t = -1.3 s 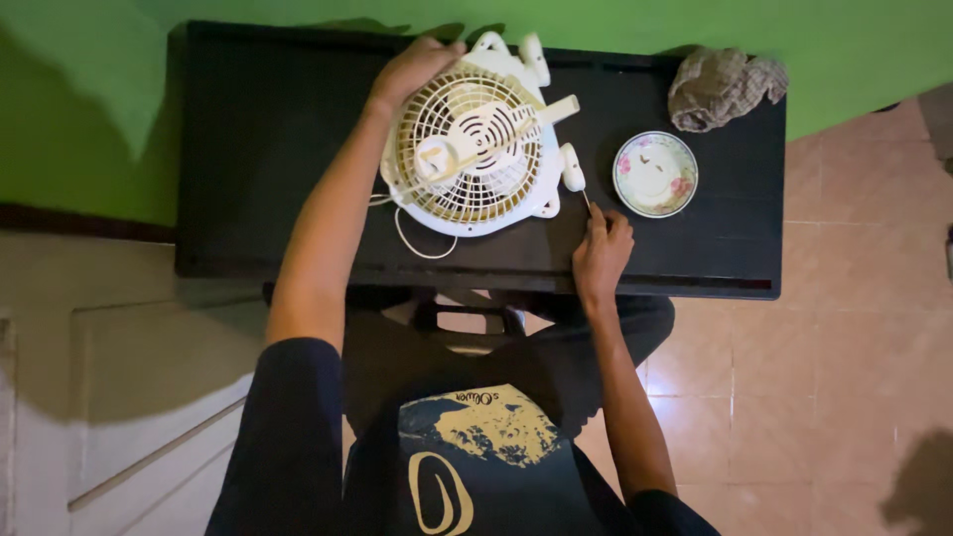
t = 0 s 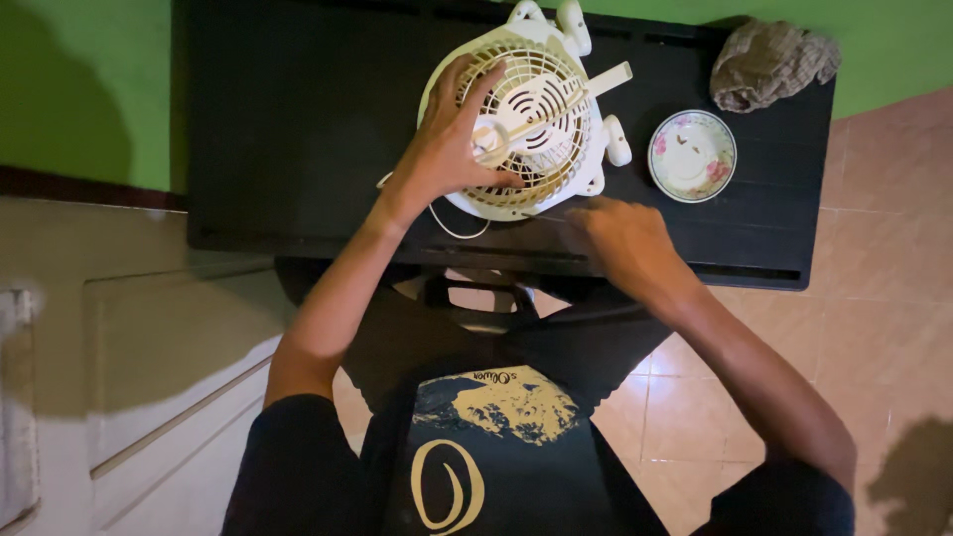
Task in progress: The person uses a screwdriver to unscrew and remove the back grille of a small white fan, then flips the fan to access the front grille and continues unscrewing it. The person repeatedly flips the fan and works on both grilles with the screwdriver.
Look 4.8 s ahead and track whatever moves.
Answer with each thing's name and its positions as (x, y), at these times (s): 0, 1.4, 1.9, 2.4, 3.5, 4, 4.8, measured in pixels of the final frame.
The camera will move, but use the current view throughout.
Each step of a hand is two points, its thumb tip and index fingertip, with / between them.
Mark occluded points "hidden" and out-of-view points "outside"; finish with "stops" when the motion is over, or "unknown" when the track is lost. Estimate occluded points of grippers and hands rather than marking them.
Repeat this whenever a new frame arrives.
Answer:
left hand: (519, 194)/(500, 65) (527, 186)/(506, 69) (522, 192)/(504, 70) (520, 190)/(506, 75) (496, 224)/(464, 193) (493, 209)/(471, 188) (495, 210)/(470, 188)
right hand: (573, 234)/(574, 226) (522, 215)/(520, 208) (527, 229)/(530, 227) (523, 227)/(525, 222) (548, 222)/(547, 217) (554, 226)/(549, 216) (543, 229)/(540, 222)

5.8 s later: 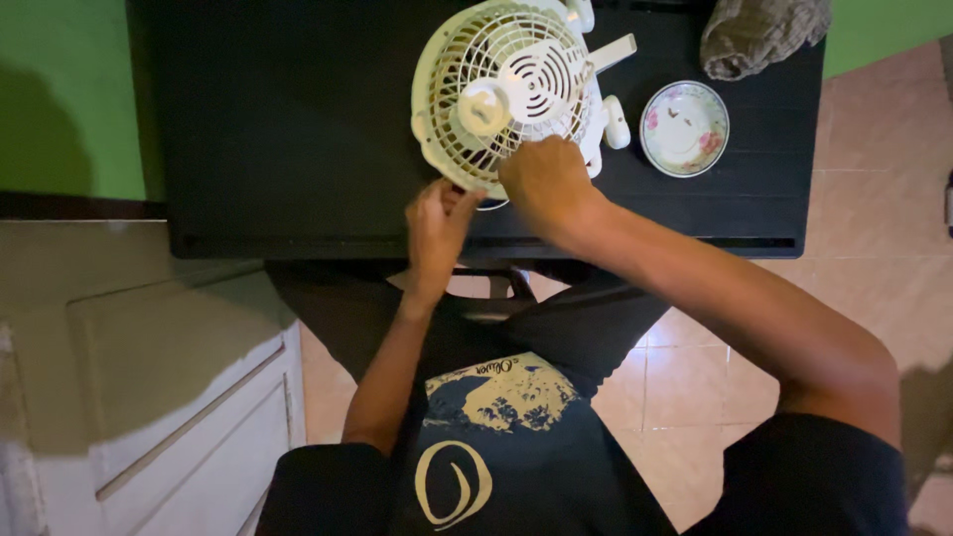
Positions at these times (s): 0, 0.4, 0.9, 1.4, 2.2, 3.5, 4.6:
left hand: (483, 193)/(468, 185) (451, 19)/outside (552, 82)/(546, 32) (552, 80)/(545, 30) (556, 79)/(546, 32) stops
right hand: (527, 184)/(531, 184) (540, 193)/(536, 187) (530, 194)/(524, 192) (527, 194)/(527, 194) (536, 195)/(536, 192) (536, 192)/(536, 189) (527, 214)/(530, 208)

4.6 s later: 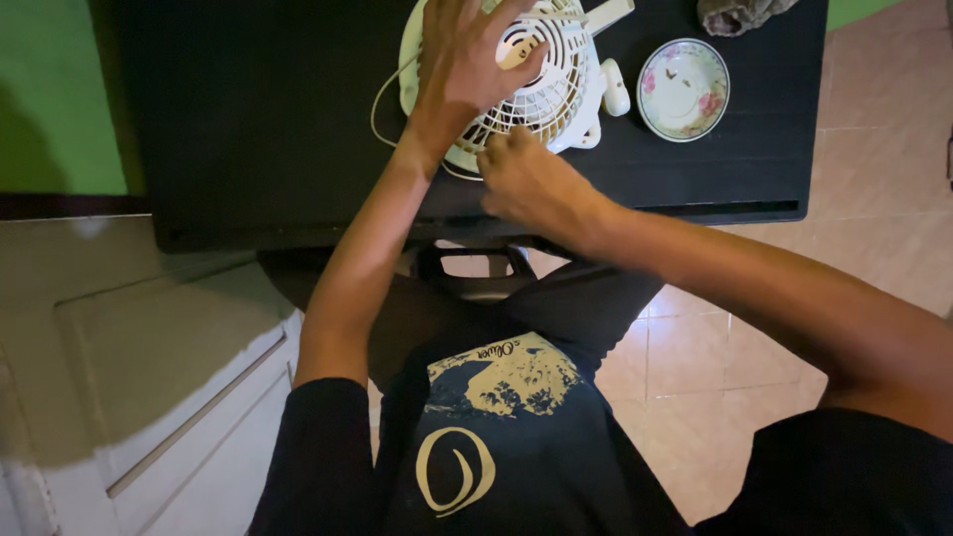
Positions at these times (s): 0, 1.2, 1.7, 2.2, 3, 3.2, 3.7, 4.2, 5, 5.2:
right hand: (516, 193)/(519, 187) (517, 171)/(518, 170) (524, 169)/(523, 170) (528, 175)/(529, 169) (531, 163)/(536, 161) (518, 169)/(522, 167) (518, 168)/(519, 169) (520, 168)/(522, 165) (519, 177)/(523, 172) (521, 172)/(525, 163)

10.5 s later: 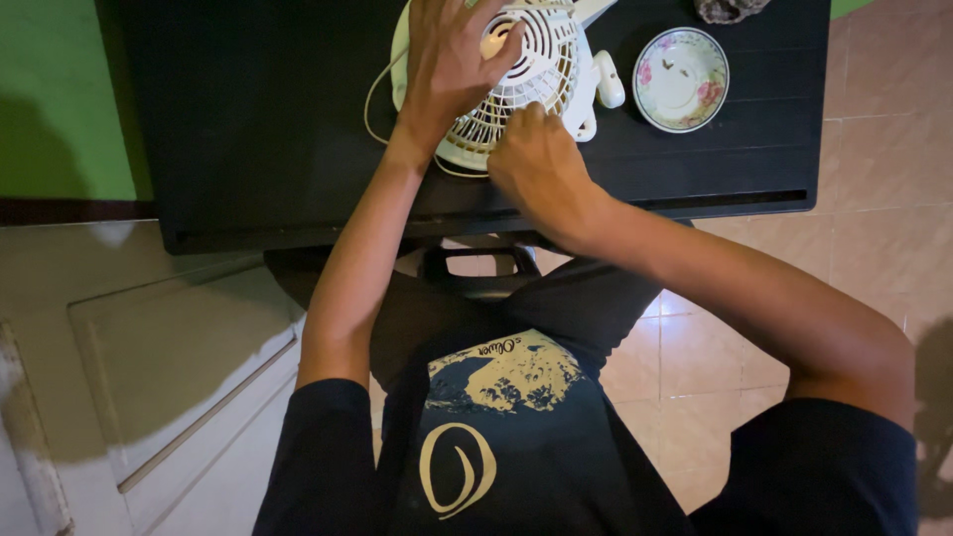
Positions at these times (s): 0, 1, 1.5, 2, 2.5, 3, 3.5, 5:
small white fan with yellow and blue front: (494, 65) (495, 64) (496, 63) (495, 67) (494, 71) (503, 63) (499, 47) (456, 42)
screwdriver with brown handle: hidden hidden hidden (587, 193) (583, 170) (594, 167) stops
right hand: (518, 162)/(524, 155) (525, 166)/(526, 155) (508, 164)/(515, 160) (601, 196)/(596, 177) (592, 177)/(595, 158) (539, 170)/(533, 141) (522, 132)/(531, 97) (455, 159)/(449, 105)

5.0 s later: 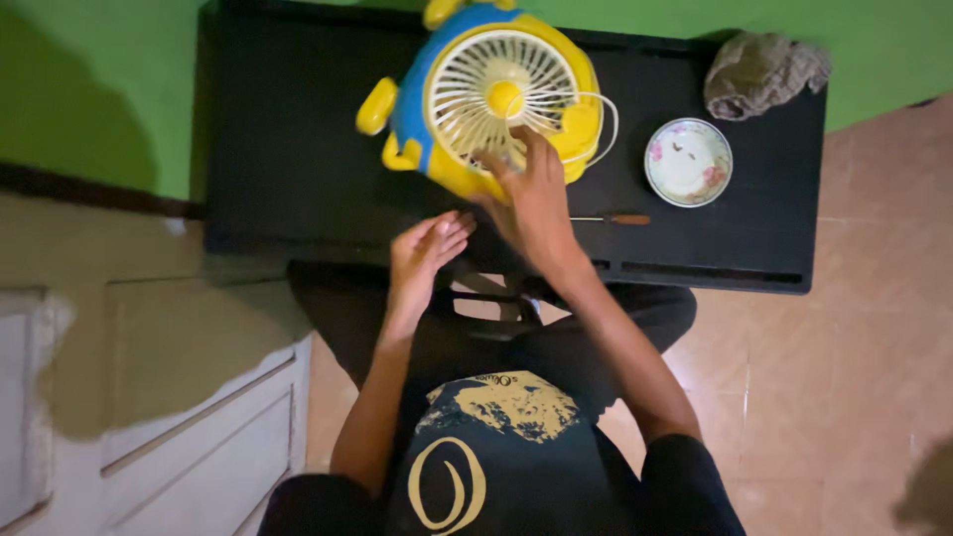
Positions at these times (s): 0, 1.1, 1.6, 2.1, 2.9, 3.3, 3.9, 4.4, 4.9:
small white fan with yellow and blue front: (494, 101) (506, 106) (506, 97) (498, 103) (454, 106) (456, 109) (464, 114) (465, 134) (478, 149)
screwdriver with brown handle: (603, 219) (603, 219) (603, 219) (609, 216) (632, 206) (632, 206) (637, 209) (628, 163) (618, 107)
small metal screw: hidden (620, 221) (713, 196) hidden hidden hidden hidden hidden hidden
left hand: (444, 224)/(456, 214) (605, 231)/(603, 217) (519, 194)/(536, 150) (490, 109)/(476, 55) (355, 60)/(386, 83) (359, 75)/(388, 78) (459, 97)/(411, 29) (401, 55)/(391, 67) (386, 145)/(388, 140)
right hand: (481, 200)/(483, 153) (643, 216)/(649, 208) (705, 174)/(708, 170) (618, 223)/(623, 212) (638, 218)/(641, 207) (639, 217)/(642, 207) (644, 220)/(648, 210) (603, 237)/(598, 220) (593, 131)/(578, 129)

